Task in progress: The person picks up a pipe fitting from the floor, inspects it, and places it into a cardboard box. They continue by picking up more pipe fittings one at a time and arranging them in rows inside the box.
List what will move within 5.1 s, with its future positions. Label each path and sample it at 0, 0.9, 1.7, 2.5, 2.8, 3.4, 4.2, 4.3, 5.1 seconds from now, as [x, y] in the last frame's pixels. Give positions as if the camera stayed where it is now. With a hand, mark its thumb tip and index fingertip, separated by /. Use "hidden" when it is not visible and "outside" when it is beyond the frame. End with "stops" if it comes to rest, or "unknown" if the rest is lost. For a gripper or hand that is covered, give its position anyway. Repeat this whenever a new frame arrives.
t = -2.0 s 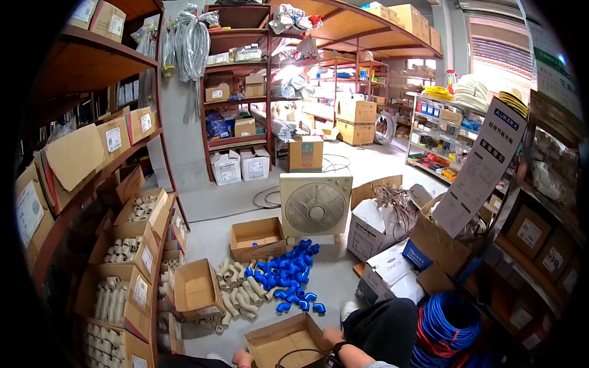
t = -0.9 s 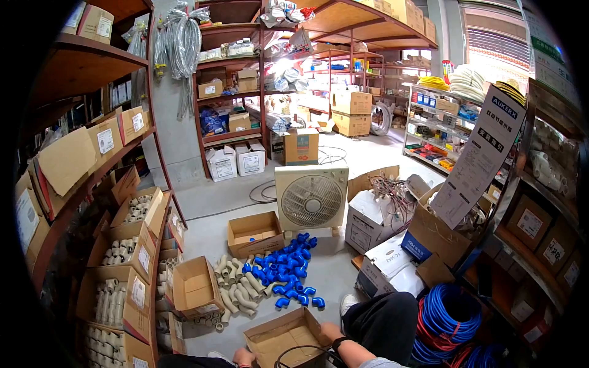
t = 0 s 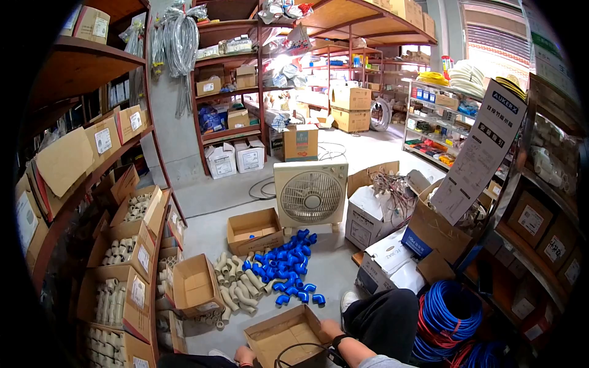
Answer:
left hand: [249, 347]/[246, 350] [254, 352]/[245, 352] [255, 352]/[246, 352] [248, 350]/[247, 351] [251, 350]/[248, 350] [248, 342]/[241, 343] [246, 301]/[242, 305] [248, 302]/[245, 305] [246, 296]/[247, 301]
right hand: [321, 330]/[322, 328] [321, 330]/[322, 328] [322, 326]/[323, 324] [323, 324]/[323, 323] [325, 325]/[325, 324] [327, 322]/[329, 316] [260, 296]/[265, 293] [257, 295]/[262, 294] [249, 291]/[254, 294]

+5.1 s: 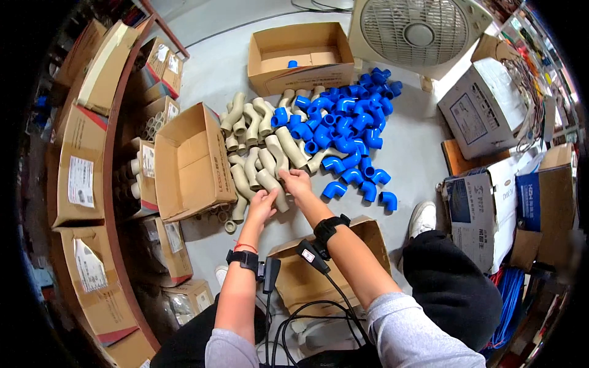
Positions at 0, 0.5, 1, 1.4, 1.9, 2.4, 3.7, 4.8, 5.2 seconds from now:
beige curved pipe fitting: [272, 188] [240, 197] outside outside outside outside outside outside outside
beige curved pipe fitting: [279, 158] [273, 172] outside outside outside outside outside hidden outside
left hand: [276, 189]/[276, 193] [227, 204]/[243, 203] outside outside outside outside outside outside outside
right hand: [281, 170]/[288, 172] [270, 199]/[281, 187] outside outside outside outside outside unknown

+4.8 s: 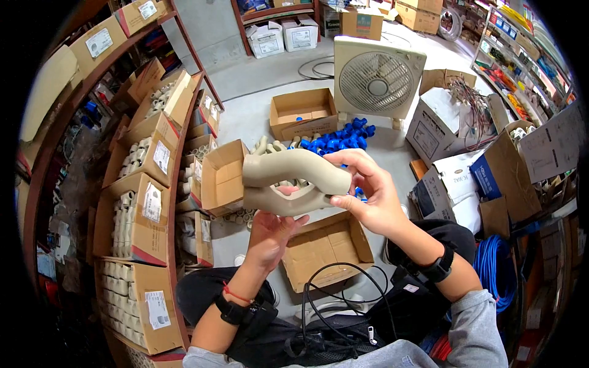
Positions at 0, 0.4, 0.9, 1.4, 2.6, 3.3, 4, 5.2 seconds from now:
beige curved pipe fitting: [287, 204] [284, 203] [273, 204] [267, 216] [295, 230] [294, 222] stops
beige curved pipe fitting: [297, 166] [300, 156] [314, 165] [317, 188] [327, 171] [318, 194] [330, 192] [334, 191]
left hand: [295, 216]/[290, 190] [286, 215]/[285, 190] [261, 218]/[273, 190] [259, 232]/[268, 197] [280, 242]/[294, 211] [294, 239]/[295, 209] [293, 236]/[291, 202] [290, 231]/[291, 197]
right hand: [331, 202]/[328, 160] [330, 196]/[328, 166] [345, 191]/[325, 186] [362, 212]/[320, 206] [353, 205]/[324, 192] [333, 229]/[318, 201] [325, 238]/[319, 191] [324, 236]/[321, 191]

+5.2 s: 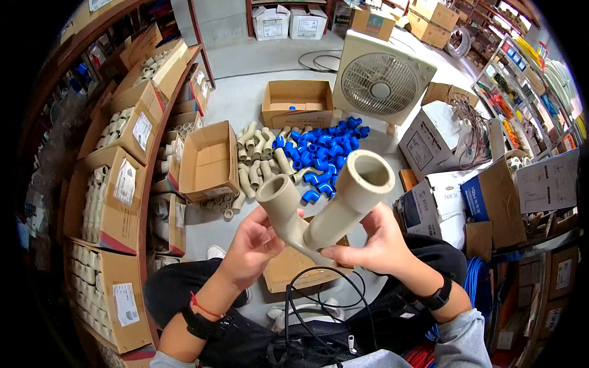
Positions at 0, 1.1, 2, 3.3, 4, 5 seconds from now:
beige curved pipe fitting: [293, 230] [275, 204] [292, 210] [295, 213] [295, 214] [297, 218]
beige curved pipe fitting: [346, 202] [385, 200] [380, 185] [381, 186] [380, 183] [381, 180]
left hand: [287, 242]/[289, 200] [270, 212]/[283, 203] [295, 231]/[282, 199] [303, 233]/[291, 204] [305, 234]/[292, 207] [307, 238]/[294, 211]
right hand: [328, 253]/[330, 200] [335, 222]/[358, 184] [358, 192]/[348, 185] [350, 196]/[349, 186] [348, 193]/[345, 184] [344, 197]/[347, 182]

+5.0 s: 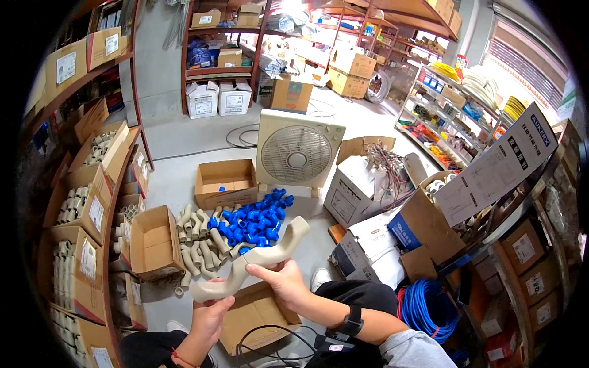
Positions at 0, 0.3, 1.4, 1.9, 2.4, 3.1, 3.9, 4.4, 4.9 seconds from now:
beige curved pipe fitting: [224, 285] [229, 277] [229, 307] [224, 304] [218, 301] [224, 307] [223, 306] stops
beige curved pipe fitting: [279, 248] [287, 239] [251, 266] [248, 265] [246, 263] [245, 269] [241, 264] [242, 264] [246, 256]
left hand: [233, 299]/[221, 281] [238, 304]/[213, 274] [243, 306]/[234, 288] [239, 303]/[231, 286] [236, 300]/[224, 281] [241, 305]/[230, 288] [238, 304]/[229, 285] [238, 305]/[228, 283] [237, 306]/[227, 280]
right hand: [250, 266]/[254, 254] [254, 263]/[267, 242] [247, 304]/[240, 273] [245, 301]/[235, 273] [238, 299]/[236, 273] [242, 305]/[234, 281] [237, 306]/[231, 278] [237, 309]/[230, 283] [237, 310]/[229, 284]

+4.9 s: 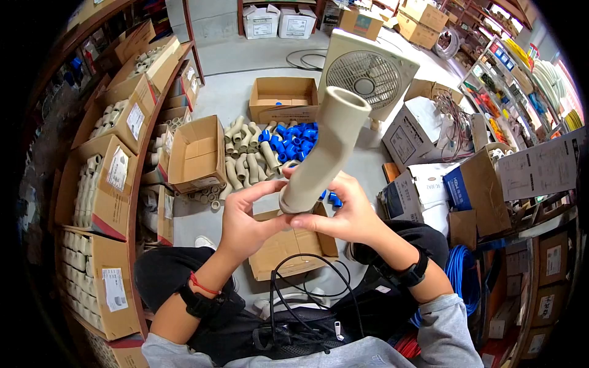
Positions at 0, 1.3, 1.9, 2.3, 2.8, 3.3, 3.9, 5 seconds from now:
beige curved pipe fitting: [282, 210] [270, 235] [284, 241] [282, 242] [259, 251] stops
beige curved pipe fitting: [324, 154] [304, 225] [301, 236] [298, 239] [293, 238] [275, 247] [275, 234] [263, 227]
left hand: [295, 219]/[290, 185] [273, 224]/[260, 222] [276, 234]/[274, 238] [281, 244]/[277, 240] [266, 226]/[264, 227] [248, 244]/[244, 249] stops
right hand: [297, 223]/[294, 188] [291, 218]/[294, 217] [296, 233]/[305, 230] [299, 240]/[305, 237] [293, 240]/[299, 235] [275, 248]/[280, 239] [276, 234]/[281, 227] [277, 230]/[276, 219]

